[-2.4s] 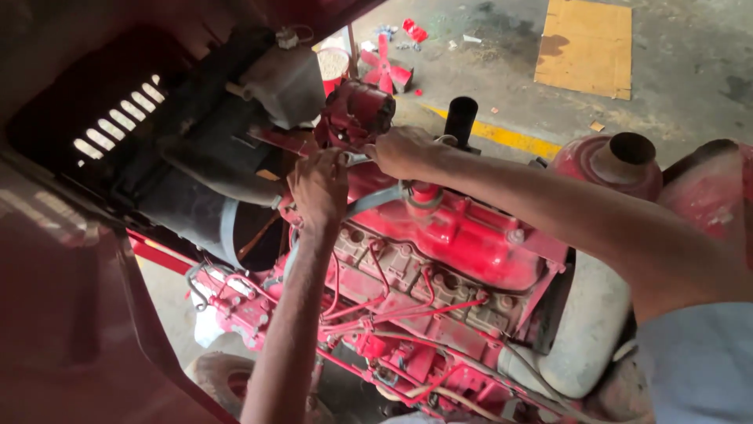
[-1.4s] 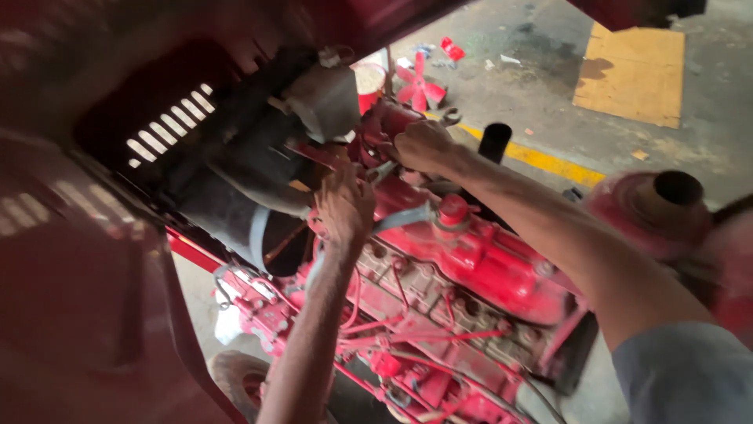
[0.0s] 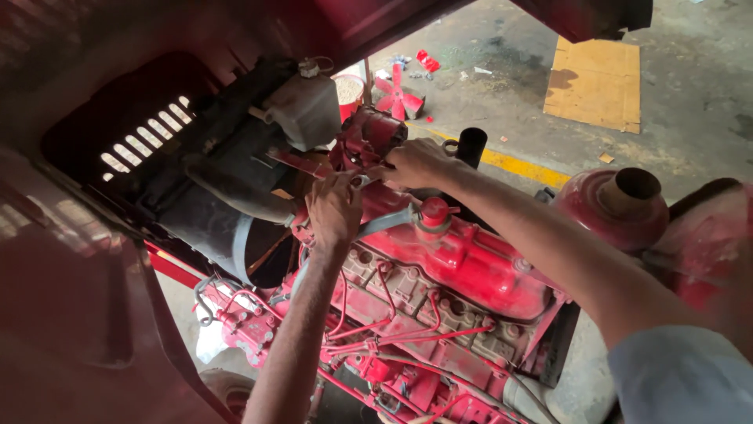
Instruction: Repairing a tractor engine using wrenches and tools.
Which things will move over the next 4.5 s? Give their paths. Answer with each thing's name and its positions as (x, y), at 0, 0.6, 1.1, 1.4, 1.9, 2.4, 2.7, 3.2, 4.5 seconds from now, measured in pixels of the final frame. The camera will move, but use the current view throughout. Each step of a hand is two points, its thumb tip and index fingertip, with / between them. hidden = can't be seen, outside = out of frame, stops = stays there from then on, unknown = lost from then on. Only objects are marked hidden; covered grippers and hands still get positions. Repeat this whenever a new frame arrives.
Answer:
large silver combination wrench: (402, 165) (388, 161) (372, 172) (379, 170) (374, 166) (382, 166) (393, 159) (389, 168) (396, 159)
left hand: (353, 187)/(352, 171) (363, 191)/(358, 186) (364, 191)/(357, 192) (361, 190)/(355, 191) (361, 189)/(354, 187) (357, 191)/(354, 185) (355, 188)/(355, 177) (355, 181)/(354, 171) (369, 187)/(368, 177)
right hand: (371, 178)/(398, 173) (369, 168)/(385, 165) (347, 157)/(360, 151) (368, 156)/(369, 151) (352, 137)/(372, 137) (369, 141)/(395, 143) (380, 149)/(409, 156) (382, 173)/(414, 170) (381, 147)/(410, 149)

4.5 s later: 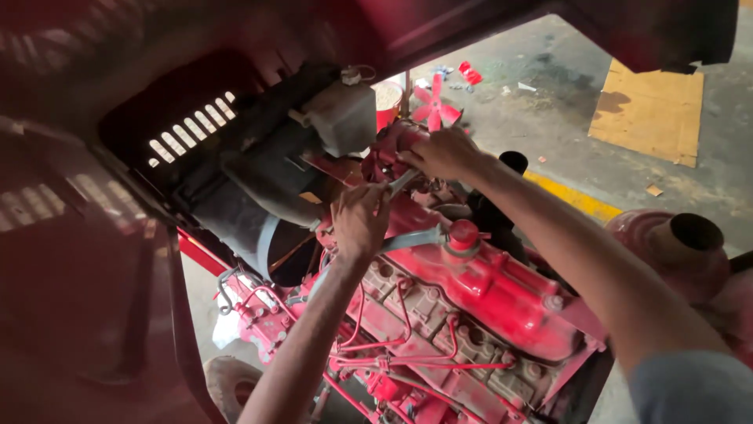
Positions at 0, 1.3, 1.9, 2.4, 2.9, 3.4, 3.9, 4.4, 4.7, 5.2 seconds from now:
large silver combination wrench: (414, 172) (407, 185) (399, 185) (417, 179) (418, 179) (411, 182) (425, 176) (408, 177) (410, 173) (415, 168)
left hand: (385, 197)/(385, 187) (377, 208)/(375, 196) (371, 199)/(363, 180) (361, 191)/(364, 173) (389, 196)/(386, 186) (380, 196)/(382, 188) (381, 190)/(383, 182) (387, 194)/(381, 191) (381, 198)/(379, 192) (378, 194)/(376, 184)
right hand: (401, 159)/(429, 163) (408, 193)/(422, 177) (407, 189)/(405, 182) (410, 197)/(433, 184) (405, 183)/(431, 175) (406, 155)/(421, 158) (416, 158)/(435, 166) (396, 151)/(414, 155) (401, 141)/(412, 130) (401, 139)/(420, 147)

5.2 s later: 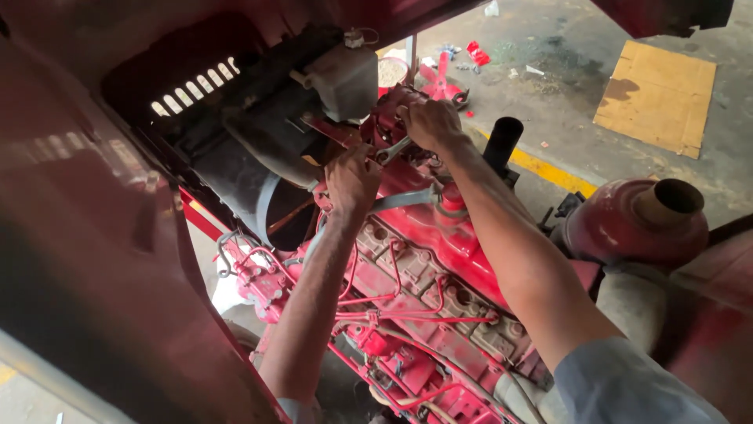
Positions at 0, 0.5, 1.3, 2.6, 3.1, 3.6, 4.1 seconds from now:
large silver combination wrench: (411, 138) (414, 137) (417, 135) (420, 135) (416, 148) (393, 155) (405, 143)
left hand: (373, 160)/(372, 150) (367, 160)/(370, 150) (363, 154)/(368, 148) (362, 152)/(366, 146) (371, 159)/(374, 147) (380, 167)/(374, 166) (376, 164)/(374, 155)
right hand: (399, 109)/(417, 120) (400, 110)/(417, 112) (405, 108)/(426, 116) (408, 109)/(430, 116) (414, 164)/(407, 142) (388, 146)/(398, 137) (395, 113)/(405, 104)

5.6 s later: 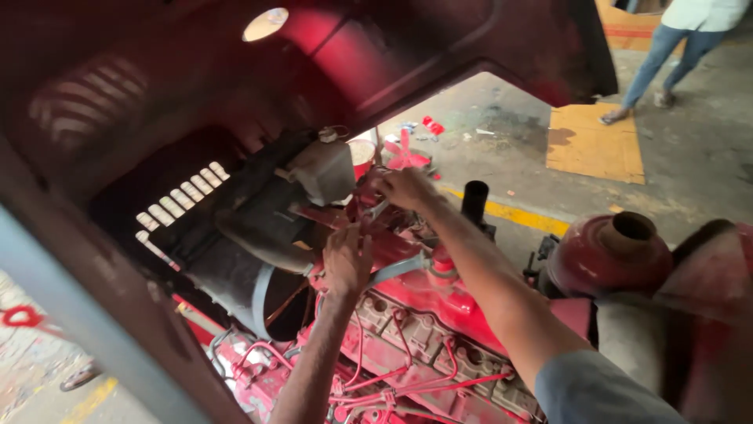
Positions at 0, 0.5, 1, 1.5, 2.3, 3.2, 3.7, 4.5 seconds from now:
large silver combination wrench: (385, 206) (428, 179) outside outside hidden hidden hidden hidden
left hand: (368, 236)/(361, 220) (396, 226)/(399, 217) (711, 407)/(729, 404) outside outside outside outside outside
right hand: (374, 182)/(380, 183) (432, 191)/(442, 180) outside outside outside outside outside outside

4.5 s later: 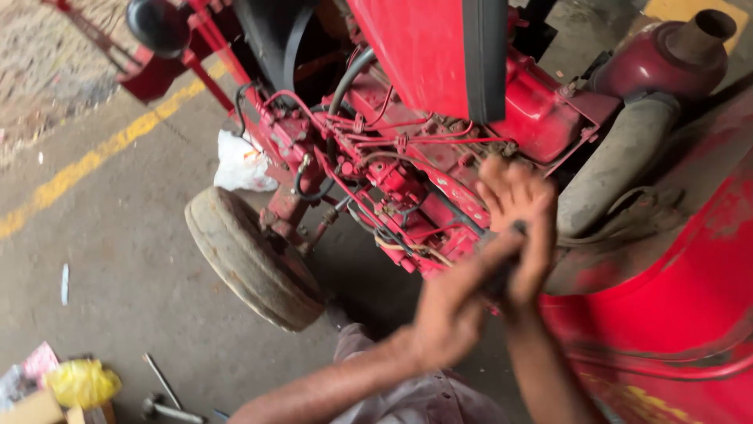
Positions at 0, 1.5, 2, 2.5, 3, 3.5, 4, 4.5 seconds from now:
dark grey rag: (499, 264) (429, 104) hidden hidden hidden hidden hidden hidden
left hand: (487, 274)/(503, 237) (429, 80)/(446, 65) (466, 50)/(465, 47) (397, 12)/(390, 7) (395, 35)/(407, 20) (374, 19)/outside outside outside
right hand: (542, 203)/(514, 165) (482, 20)/(471, 29) (471, 19)/(461, 25) (463, 25)/(456, 27) (457, 31)/(449, 35) (453, 30)/(448, 33) (434, 23)/(434, 22) (395, 34)/(370, 2)

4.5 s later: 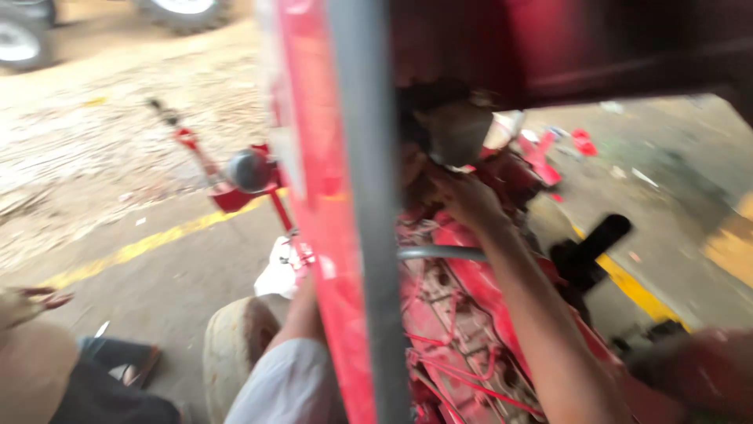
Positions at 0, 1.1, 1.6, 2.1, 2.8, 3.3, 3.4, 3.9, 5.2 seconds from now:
left hand: (402, 148)/(395, 148) (397, 151)/(391, 151) (400, 157)/(395, 156) (403, 158)/(398, 159) (405, 167)/(405, 164) (410, 181)/(398, 173) (408, 179)/(398, 169) (415, 167)/(404, 154) (445, 255)/(461, 229)
right hand: (444, 193)/(428, 166) (421, 182)/(427, 162) (421, 186)/(431, 169) (421, 188)/(434, 170) (432, 187)/(443, 166) (347, 149)/(356, 147) (345, 164)/(348, 150) (345, 165)/(345, 149) (462, 229)/(470, 214)

